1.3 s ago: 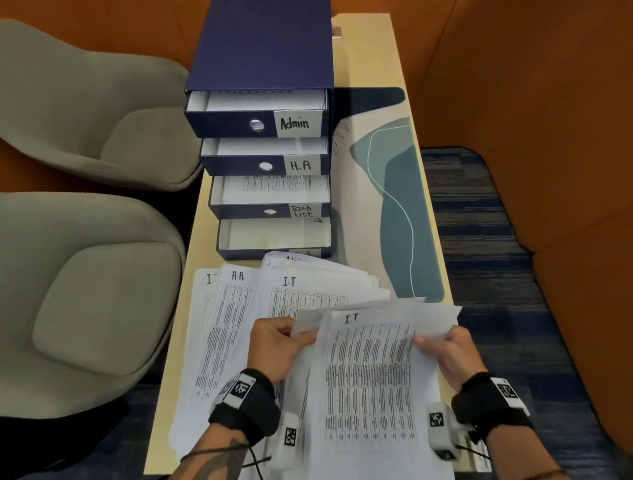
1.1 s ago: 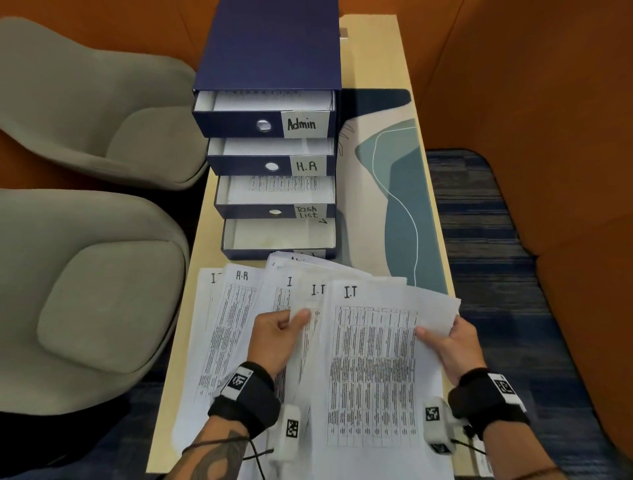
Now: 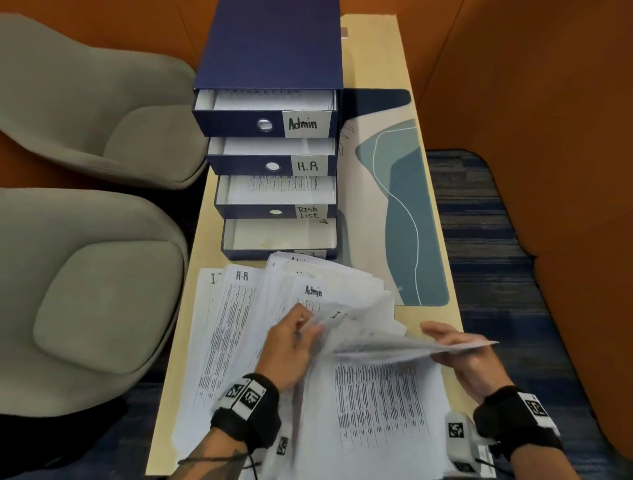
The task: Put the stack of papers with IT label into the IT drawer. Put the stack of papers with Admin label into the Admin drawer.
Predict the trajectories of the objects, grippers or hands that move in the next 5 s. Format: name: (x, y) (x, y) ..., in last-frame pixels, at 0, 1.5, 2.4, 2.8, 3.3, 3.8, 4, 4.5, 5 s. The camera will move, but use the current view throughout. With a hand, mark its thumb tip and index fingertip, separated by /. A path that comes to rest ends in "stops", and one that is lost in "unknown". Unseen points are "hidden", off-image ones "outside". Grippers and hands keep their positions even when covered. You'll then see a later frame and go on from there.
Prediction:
stack of papers labelled IT: (381, 391) (378, 320) (450, 315) (389, 313) (310, 310) (271, 304) (275, 285) (277, 241) (267, 235)
left hand: (320, 321)/(318, 324) (285, 341)/(283, 331) (283, 254)/(270, 264) (268, 274)/(263, 276) (263, 269)/(270, 261) (247, 295)/(243, 302) (239, 278)/(252, 285) (242, 259)/(246, 266) (286, 330)/(275, 327)
right hand: (434, 361)/(430, 351) (437, 324)/(444, 317) (501, 333)/(513, 317) unknown

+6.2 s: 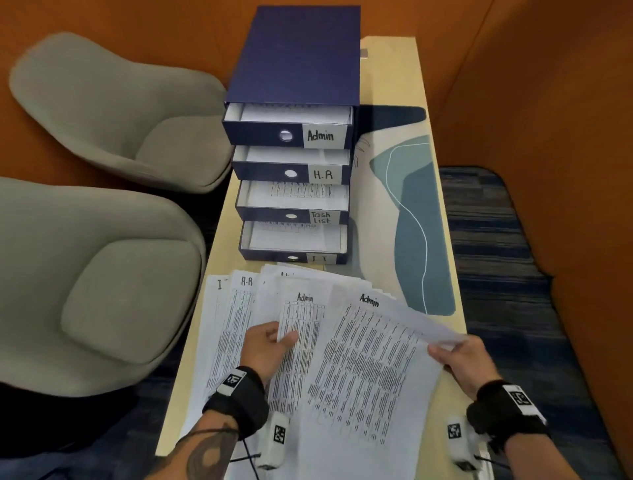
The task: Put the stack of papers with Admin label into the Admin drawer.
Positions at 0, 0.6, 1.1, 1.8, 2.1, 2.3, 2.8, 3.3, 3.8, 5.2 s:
stack of papers labelled Admin: (364, 381) (339, 373) (344, 367) (343, 378) (342, 383) (338, 374) (371, 390) (300, 380) (369, 397) (330, 376)
left hand: (303, 332)/(297, 333) (314, 326)/(303, 334) (304, 316)/(284, 337) (308, 312)/(312, 312) (351, 342)/(354, 354) (342, 329)/(343, 335) (305, 297)/(305, 296) (337, 305)/(345, 317) (309, 312)/(300, 312) (306, 309)/(298, 310)
right hand: (429, 349)/(428, 343) (434, 340)/(434, 334) (434, 333)/(440, 322) (423, 329)/(432, 309) (427, 327)/(425, 316) (435, 342)/(438, 324) (472, 356)/(467, 339) (439, 349)/(435, 332) (461, 361)/(456, 340) (457, 354)/(450, 317)

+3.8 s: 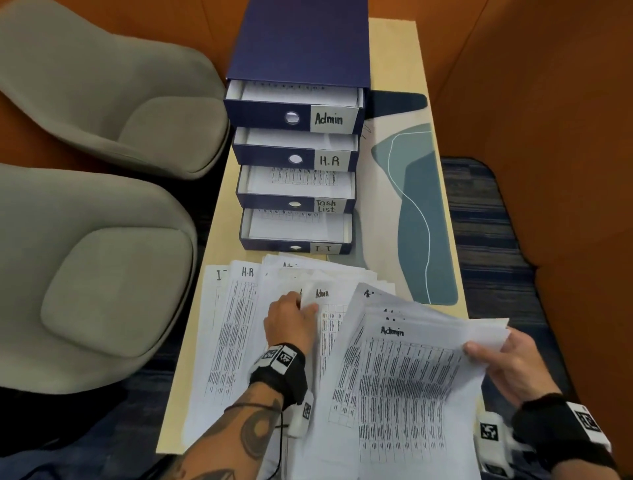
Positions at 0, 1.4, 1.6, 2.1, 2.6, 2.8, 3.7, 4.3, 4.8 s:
stack of papers labelled Admin: (408, 394) (409, 390) (395, 383) (390, 377) (397, 372) (391, 372) (395, 375) (415, 371) (454, 296)
left hand: (313, 303)/(303, 303) (313, 300)/(305, 301) (334, 306)/(313, 285) (322, 297)/(313, 274) (347, 310)/(352, 307) (348, 312)/(340, 315) (337, 301)/(339, 296) (388, 381)/(381, 339) (383, 318)/(377, 316)
right hand: (470, 350)/(464, 330) (467, 344)/(459, 307) (447, 339)/(443, 322) (444, 322)/(448, 316) (457, 323)/(461, 320) (451, 320)/(454, 317) (463, 333)/(466, 334) (477, 314)/(486, 293) (461, 333)/(463, 307)

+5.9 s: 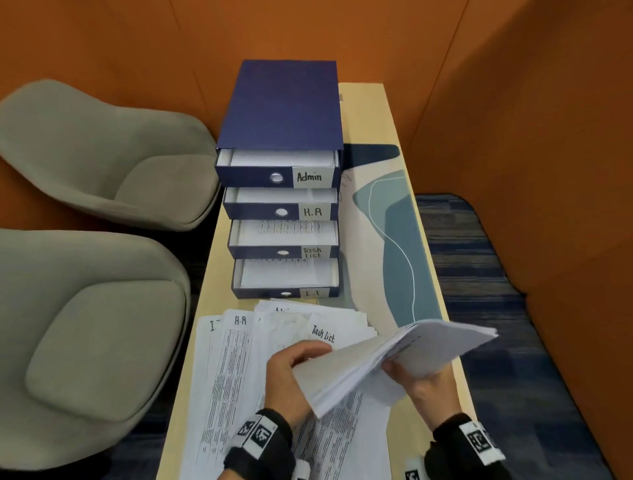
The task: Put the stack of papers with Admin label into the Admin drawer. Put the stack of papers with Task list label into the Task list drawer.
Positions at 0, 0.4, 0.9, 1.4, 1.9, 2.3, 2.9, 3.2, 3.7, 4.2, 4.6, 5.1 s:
stack of papers labelled Admin: (391, 361) (326, 280) (286, 208) (282, 183) (276, 166) (269, 156) (278, 156) stops
stack of papers labelled Task list: (336, 431) (336, 431) (336, 431) (336, 431) (336, 431) (336, 431) (309, 394) (317, 395) (346, 403) (345, 401) (365, 418) (333, 403)
left hand: (329, 371)/(329, 350) (289, 280)/(292, 290) (214, 220)/(230, 201) (204, 185)/(231, 191) (213, 148)/(235, 172) (234, 208)/(242, 220) (306, 355)/(297, 328) (298, 337)/(296, 337) (298, 352)/(278, 318) (324, 357)/(318, 355) (300, 342)/(297, 330) (291, 324)/(293, 292)
right hand: (379, 368)/(393, 350) (367, 293)/(366, 268) (335, 210)/(328, 201) (336, 199)/(324, 191) (328, 183)/(323, 179) (308, 162)/(306, 154) (366, 369)/(387, 348) (390, 362)/(393, 359) (417, 359)/(415, 352) (405, 354)/(413, 346) (444, 371)/(448, 369) (409, 351)/(406, 348)

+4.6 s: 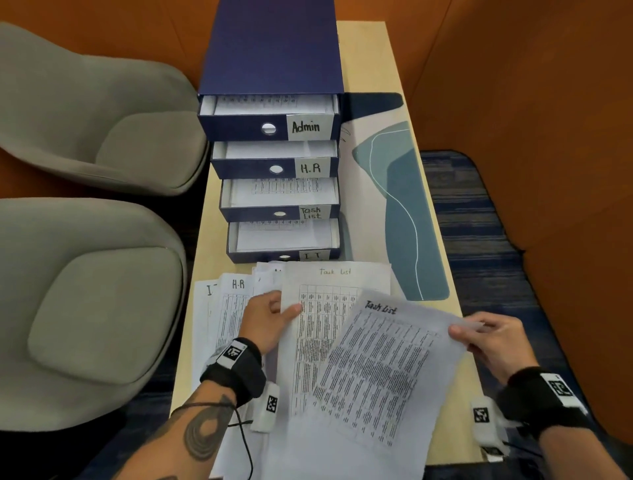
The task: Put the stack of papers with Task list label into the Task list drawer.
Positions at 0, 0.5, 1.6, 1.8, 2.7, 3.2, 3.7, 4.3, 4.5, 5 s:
stack of papers labelled Task list: (374, 381) (341, 371) (358, 363) (357, 363) (358, 389) (352, 388) (372, 387) (381, 381) (392, 383) (378, 377)
left hand: (302, 306)/(299, 295) (292, 289)/(293, 256) (316, 324)/(310, 295) (328, 325)/(304, 278) (289, 313)/(284, 321) (300, 338)/(297, 339) (323, 338)/(316, 352) (310, 314)/(289, 308) (296, 321)/(278, 315) (285, 318)/(272, 321)
right hand: (450, 330)/(453, 328) (414, 312)/(411, 309) (433, 304)/(426, 292) (412, 293)/(404, 282) (438, 371)/(436, 358) (415, 359)/(418, 344) (429, 357)/(429, 335) (438, 353)/(438, 327) (453, 355)/(453, 325) (443, 341)/(436, 318)

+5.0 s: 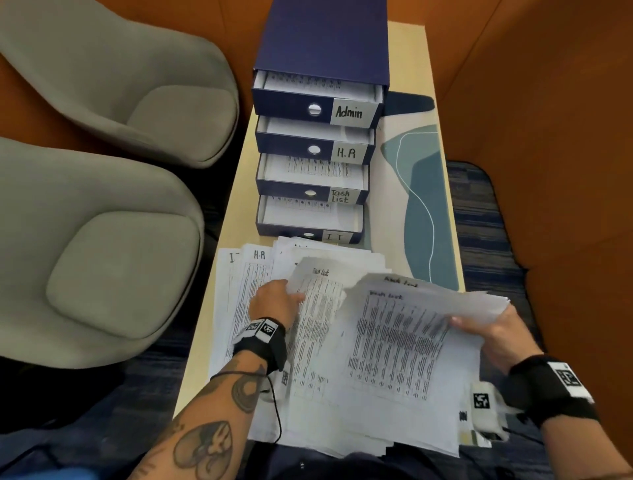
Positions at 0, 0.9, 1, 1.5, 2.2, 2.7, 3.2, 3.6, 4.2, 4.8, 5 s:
stack of papers labelled Task list: (391, 348) (392, 361) (393, 364) (385, 357) (387, 349) (390, 354) (391, 346) (395, 348) (396, 345) (407, 341) (430, 339)
left hand: (303, 290)/(290, 292) (323, 288)/(296, 275) (317, 289)/(301, 283) (327, 299)/(315, 276) (328, 279)/(301, 239) (306, 276)/(322, 273) (348, 291)/(355, 288) (334, 271)/(323, 278) (321, 260)/(339, 256) (401, 320)/(391, 274) (409, 302)/(426, 251)
right hand: (454, 324)/(449, 303) (448, 327)/(447, 307) (450, 328)/(448, 313) (433, 324)/(446, 289) (438, 315)/(436, 284) (446, 320)/(455, 319) (448, 312)/(451, 298) (453, 318)/(462, 315) (457, 314)/(469, 317) (455, 298)/(458, 282) (466, 308)/(511, 277)

